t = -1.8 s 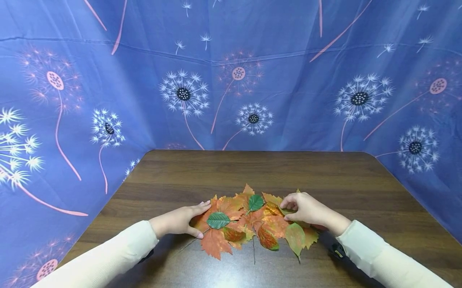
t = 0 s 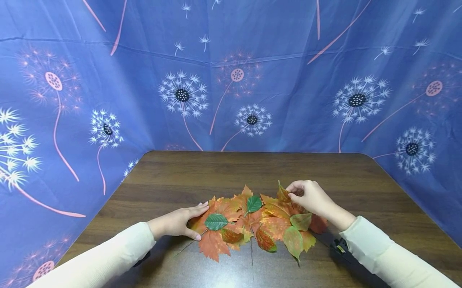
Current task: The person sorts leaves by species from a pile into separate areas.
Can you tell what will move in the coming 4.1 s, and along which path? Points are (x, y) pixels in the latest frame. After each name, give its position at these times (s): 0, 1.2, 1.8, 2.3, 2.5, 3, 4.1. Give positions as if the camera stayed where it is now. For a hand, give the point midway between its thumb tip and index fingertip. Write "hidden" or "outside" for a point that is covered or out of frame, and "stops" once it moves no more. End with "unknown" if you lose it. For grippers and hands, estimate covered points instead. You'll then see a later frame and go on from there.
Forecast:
small orange-green leaf with pale underside: (284, 195) (295, 182) (308, 176) (317, 173) (320, 171) (324, 168) (338, 168)
right hand: (294, 196) (304, 183) (317, 175) (327, 170) (330, 168) (333, 165) (347, 166)

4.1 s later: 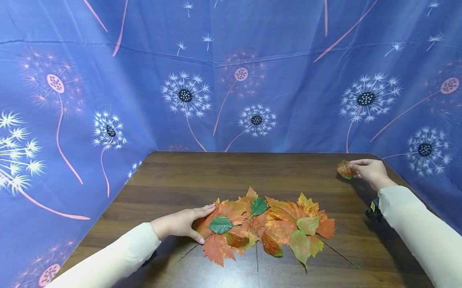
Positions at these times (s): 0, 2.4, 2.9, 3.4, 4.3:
small orange-green leaf with pale underside: (346, 170) (359, 178) stops

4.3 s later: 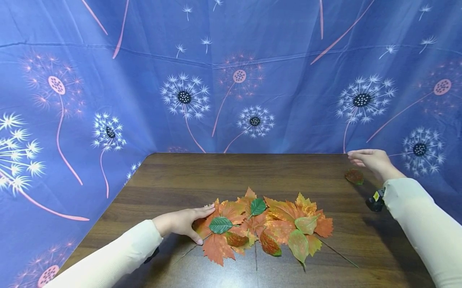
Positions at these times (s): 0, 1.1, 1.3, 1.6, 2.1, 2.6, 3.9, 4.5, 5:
right hand: (354, 154) (340, 160) unknown

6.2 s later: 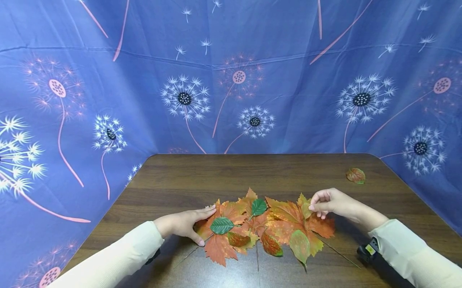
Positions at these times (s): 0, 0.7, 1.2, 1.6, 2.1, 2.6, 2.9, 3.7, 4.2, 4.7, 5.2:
small pale green leaf: (307, 210) (307, 201) (309, 197) (312, 191) (315, 184) (323, 179) (331, 178) (351, 174) (349, 173) (349, 175) (349, 177)
right hand: (317, 211) (321, 202) (319, 196) (321, 191) (325, 185) (333, 181) (340, 179) (363, 178) stops

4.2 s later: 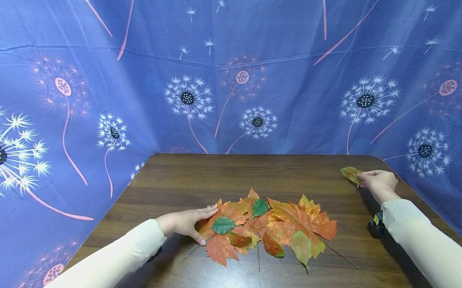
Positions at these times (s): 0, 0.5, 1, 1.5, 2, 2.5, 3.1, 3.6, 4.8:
right hand: (368, 177) (367, 180) (369, 179) (371, 177) (369, 176) (370, 176) (358, 177) (350, 182) (328, 194)

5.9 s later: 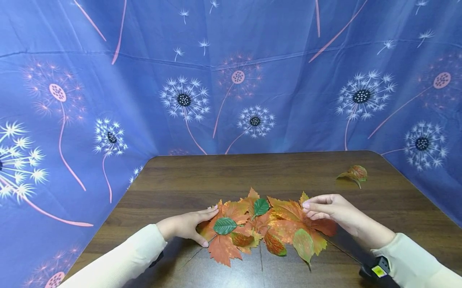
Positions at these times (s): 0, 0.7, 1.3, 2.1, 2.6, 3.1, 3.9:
right hand: (311, 207) (300, 225) (297, 239) (289, 247) (287, 244) (285, 250) (287, 249)

